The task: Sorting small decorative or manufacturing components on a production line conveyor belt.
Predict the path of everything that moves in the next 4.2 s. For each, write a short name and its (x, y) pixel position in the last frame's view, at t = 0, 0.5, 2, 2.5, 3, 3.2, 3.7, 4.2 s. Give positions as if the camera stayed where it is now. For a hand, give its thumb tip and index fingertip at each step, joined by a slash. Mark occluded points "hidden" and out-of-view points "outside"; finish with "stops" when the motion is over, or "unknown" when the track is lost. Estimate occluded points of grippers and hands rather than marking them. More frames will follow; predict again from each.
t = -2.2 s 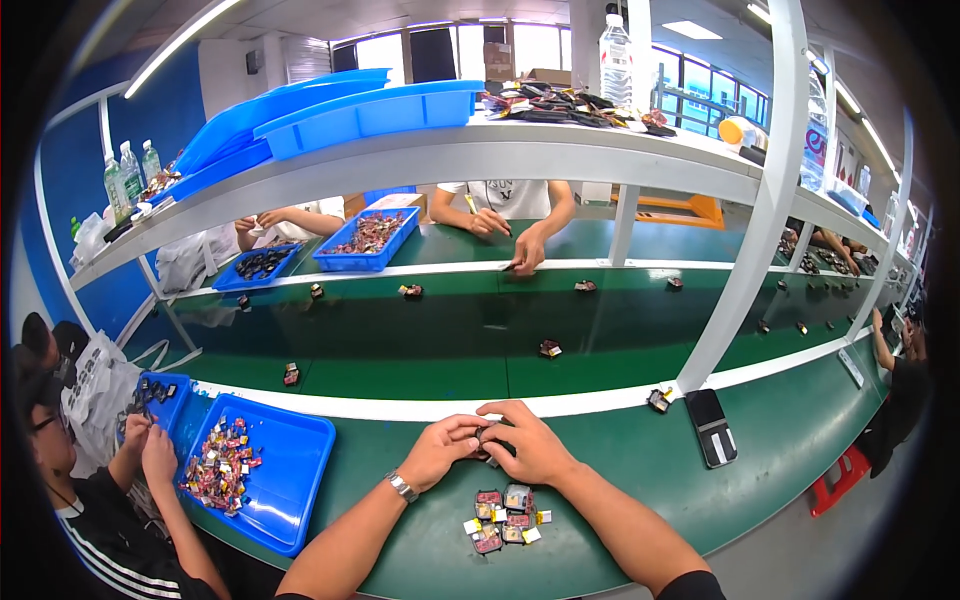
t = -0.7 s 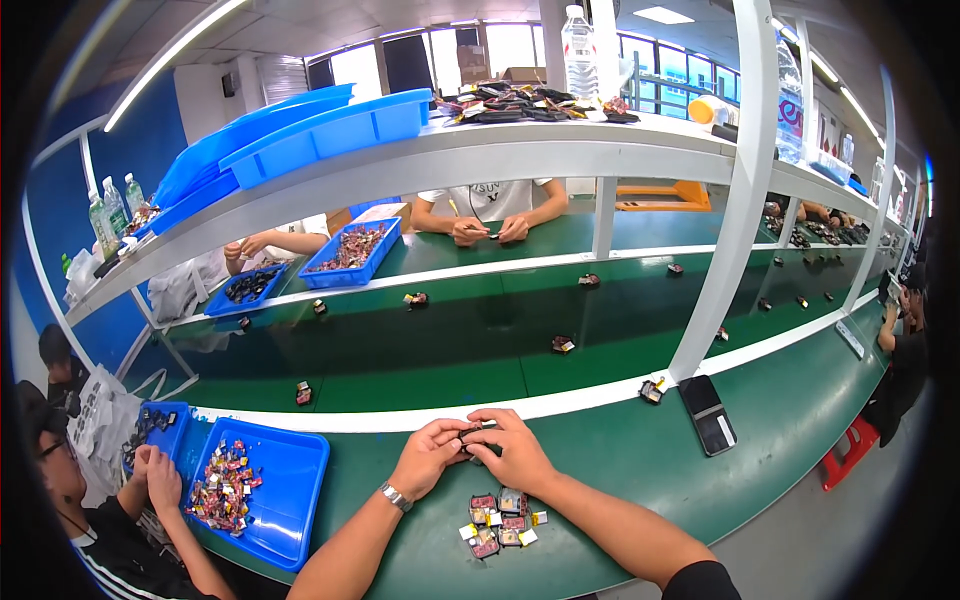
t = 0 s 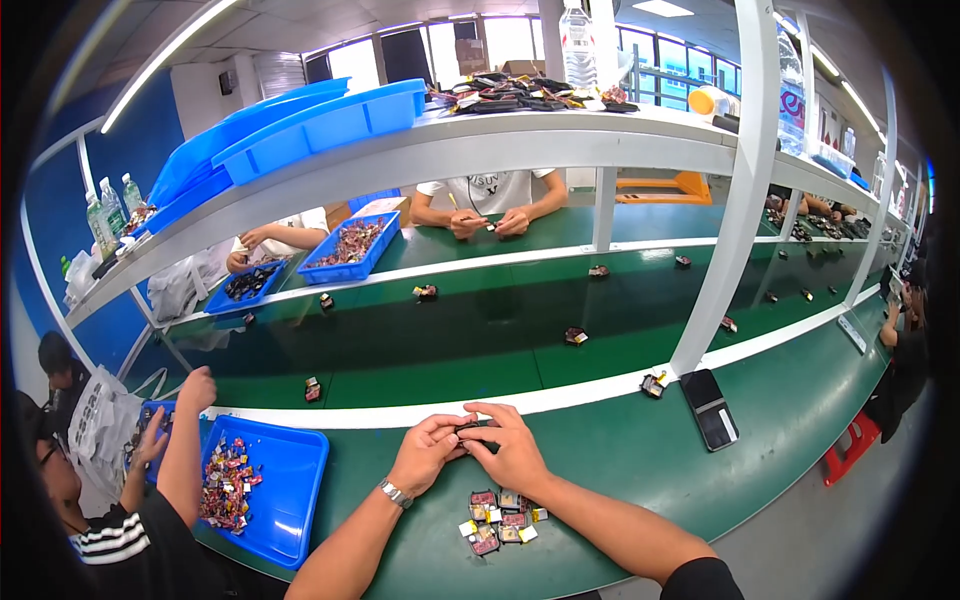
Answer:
small black component with red circuit and yellow tab: (466, 432) (463, 432) (474, 437) (534, 343) (564, 342) stops
small black component with red circuit and yellow tab: (312, 390) (312, 390) (312, 390) (312, 390) (312, 390) (317, 390) (423, 431) (427, 444)
left hand: (457, 435)/(461, 421) (455, 433)/(461, 417) (460, 434)/(464, 422) (469, 430)/(476, 423) (484, 446)/(488, 439) (488, 439)/(488, 426) (449, 410)/(470, 410) (458, 425)/(465, 406)
right hand: (469, 443)/(462, 432) (472, 440)/(466, 428) (470, 429)/(471, 420) (530, 335)/(535, 328) (361, 394)/(381, 368) (364, 394)/(381, 364) (490, 428)/(485, 388) (478, 438)/(465, 419)

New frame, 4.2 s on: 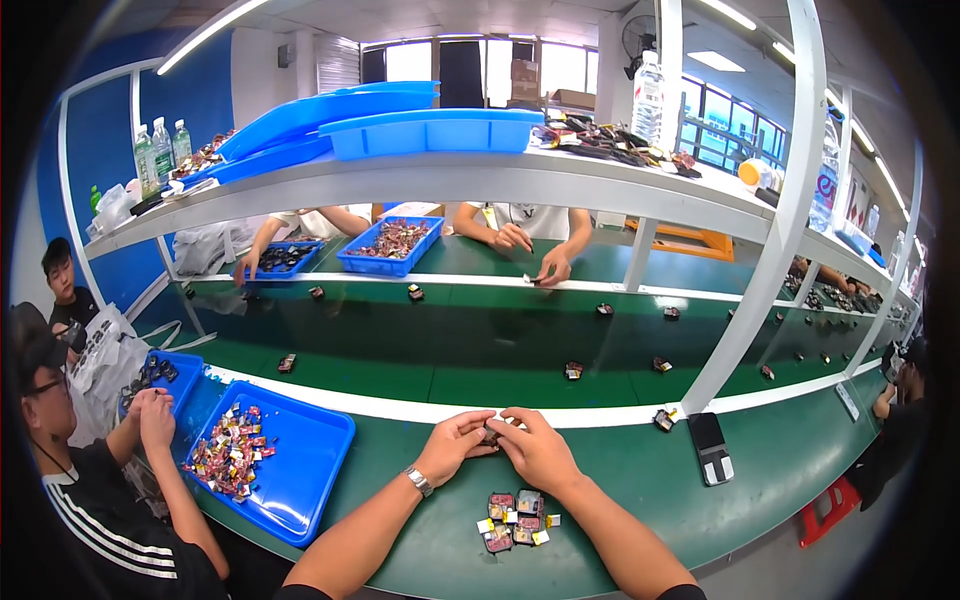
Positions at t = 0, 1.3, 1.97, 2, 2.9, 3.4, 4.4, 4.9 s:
right hand: (504, 444)/(495, 424) (498, 451)/(497, 445) (495, 444)/(493, 436) (495, 444)/(493, 435) (489, 444)/(485, 431) (496, 440)/(497, 430) (497, 438)/(499, 431) (497, 431)/(498, 420)

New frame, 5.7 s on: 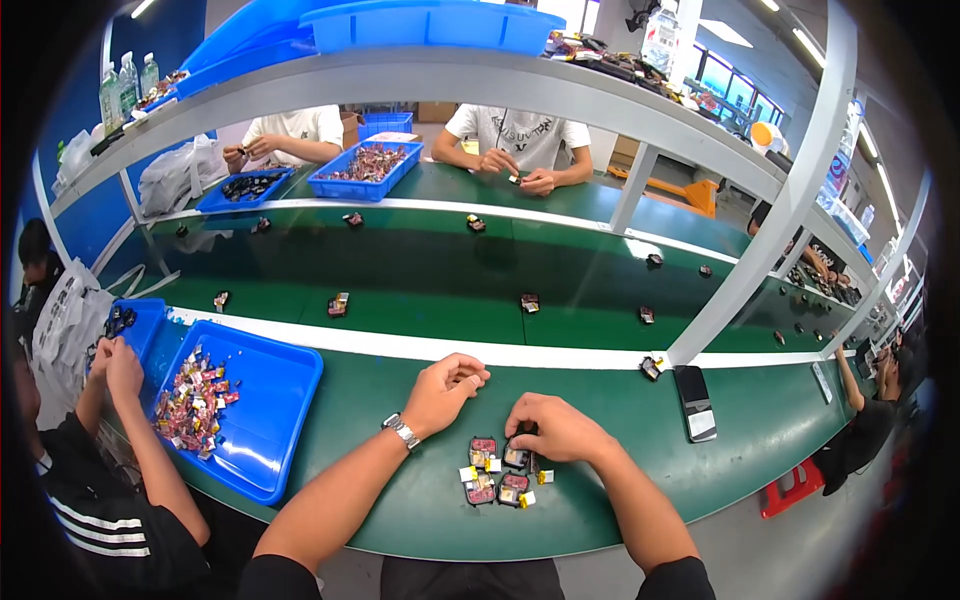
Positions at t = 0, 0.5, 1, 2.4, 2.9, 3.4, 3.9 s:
small black component with silver cell: (518, 451) (489, 389) (481, 386) (484, 404) (482, 400) stops
left hand: (476, 379)/(480, 368) (478, 380)/(487, 365) (472, 389)/(480, 366) (477, 399)/(486, 394) (474, 392)/(478, 389) (475, 393)/(476, 388) (471, 388)/(484, 376)
right hand: (513, 441)/(511, 429) (496, 383)/(499, 375) (490, 407)/(491, 375) (493, 399)/(492, 390) (491, 401)/(490, 392) stops

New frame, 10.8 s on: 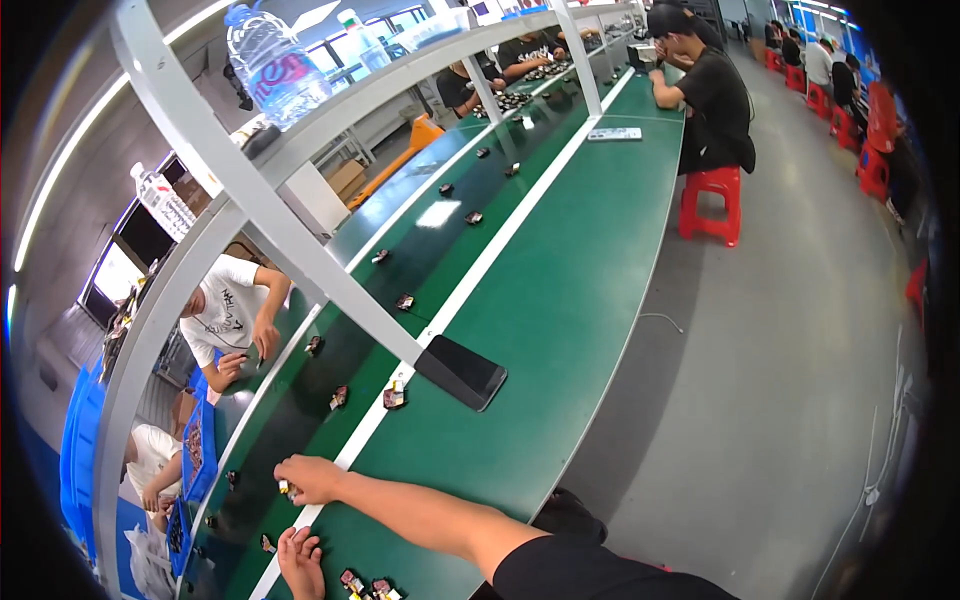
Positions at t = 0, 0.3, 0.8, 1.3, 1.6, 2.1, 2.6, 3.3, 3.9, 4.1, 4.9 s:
small black component with red circuit and yellow tab: (286, 487) (287, 529) (271, 550) (265, 551) (271, 552) (280, 546) (284, 542) (291, 540) (298, 528) (299, 534) (304, 536)
left hand: (284, 538)/(291, 529) (269, 535)/(287, 530) (297, 534)/(312, 523) (311, 532)/(308, 514) (316, 534)/(312, 516) (318, 534)/(313, 518) (321, 538)/(314, 519) (308, 546)/(303, 534) (317, 534)/(312, 520) stops
right hand: (299, 500)/(283, 479) (299, 534)/(276, 516) (318, 538)/(281, 523) (317, 528)/(306, 519) (317, 528)/(307, 522) (329, 531)/(320, 529) (323, 533)/(316, 531) (314, 548)/(311, 545) (321, 534)/(311, 529) (321, 540)/(309, 538) (318, 543)/(306, 539)

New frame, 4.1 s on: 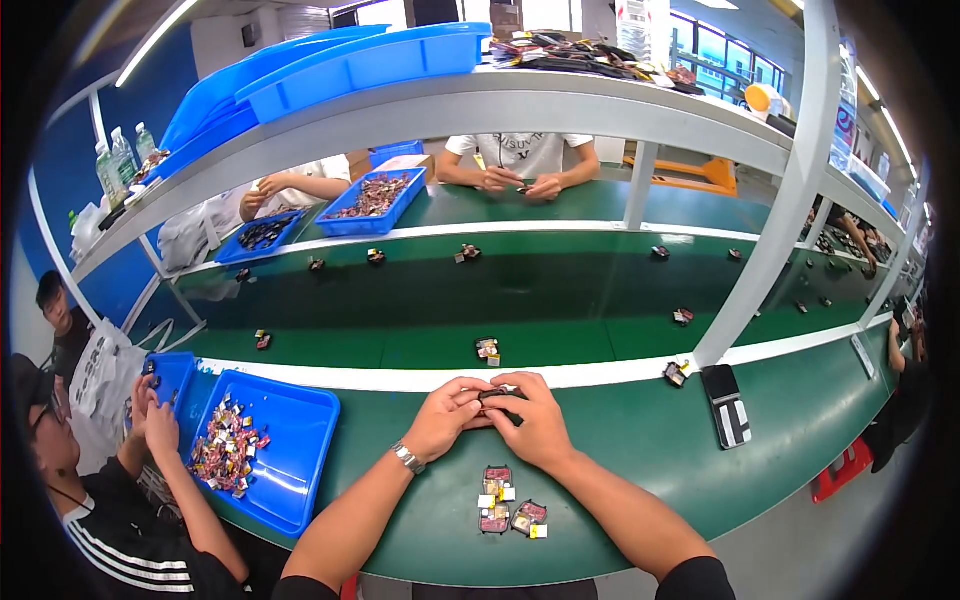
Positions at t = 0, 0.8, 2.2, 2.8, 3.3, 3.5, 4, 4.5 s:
small black component with red circuit and yellow tab: (498, 396) (497, 397) (486, 403) (509, 382) (606, 332) stops
small black component with red circuit and white tab: (487, 351) (487, 351) (487, 351) (487, 351) (550, 347) (559, 347) (486, 409) (488, 410)
right hand: (493, 413)/(488, 402) (493, 415)/(486, 401) (498, 403)/(497, 393) (520, 372)/(525, 364) (549, 345)/(580, 335) (555, 352)/(575, 330) (491, 417)/(493, 389) (495, 414)/(499, 403)

